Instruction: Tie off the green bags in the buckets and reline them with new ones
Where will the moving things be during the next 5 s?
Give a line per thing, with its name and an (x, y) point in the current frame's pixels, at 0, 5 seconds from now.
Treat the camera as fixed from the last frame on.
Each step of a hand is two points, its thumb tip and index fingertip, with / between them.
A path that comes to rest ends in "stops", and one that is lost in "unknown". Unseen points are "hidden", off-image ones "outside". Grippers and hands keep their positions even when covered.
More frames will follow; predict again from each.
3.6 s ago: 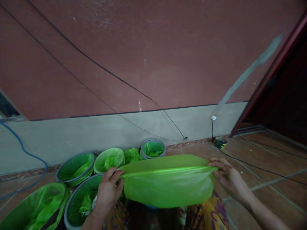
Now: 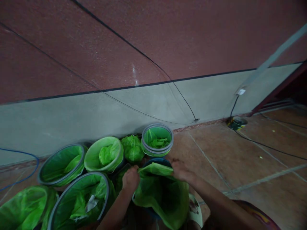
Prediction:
green plastic bag: (162, 193) (170, 191)

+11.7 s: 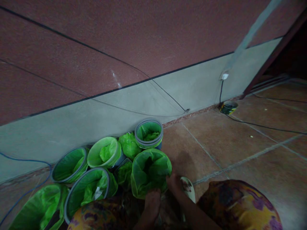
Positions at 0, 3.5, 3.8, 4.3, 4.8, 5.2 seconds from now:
green plastic bag: (151, 172) (153, 174) (153, 175) (155, 178) stops
left hand: (157, 195)/(160, 194) (168, 200)/(167, 195) (169, 201)/(168, 201) (158, 204)/(159, 200) (148, 170)/(146, 165) (136, 155)/(136, 155)
right hand: (169, 177)/(170, 171) (168, 159)/(166, 161) (169, 165)/(169, 161) unknown

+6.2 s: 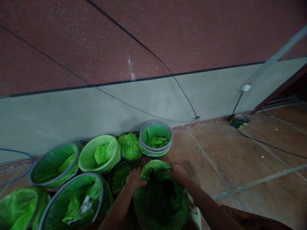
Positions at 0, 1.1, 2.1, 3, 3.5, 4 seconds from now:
grey plastic bucket rim ring: (156, 136) (156, 136) (157, 149) (161, 198) (160, 194) (160, 195)
left hand: (146, 180)/(141, 169) (146, 176)/(140, 164) (129, 164)/(134, 165) (135, 196)/(136, 193) (134, 191)/(135, 186) (135, 196)/(135, 192)
right hand: (169, 168)/(168, 161) (162, 161)/(162, 157) (177, 152)/(177, 156) (184, 187)/(184, 188) (182, 181)/(182, 179) (180, 182)/(180, 182)

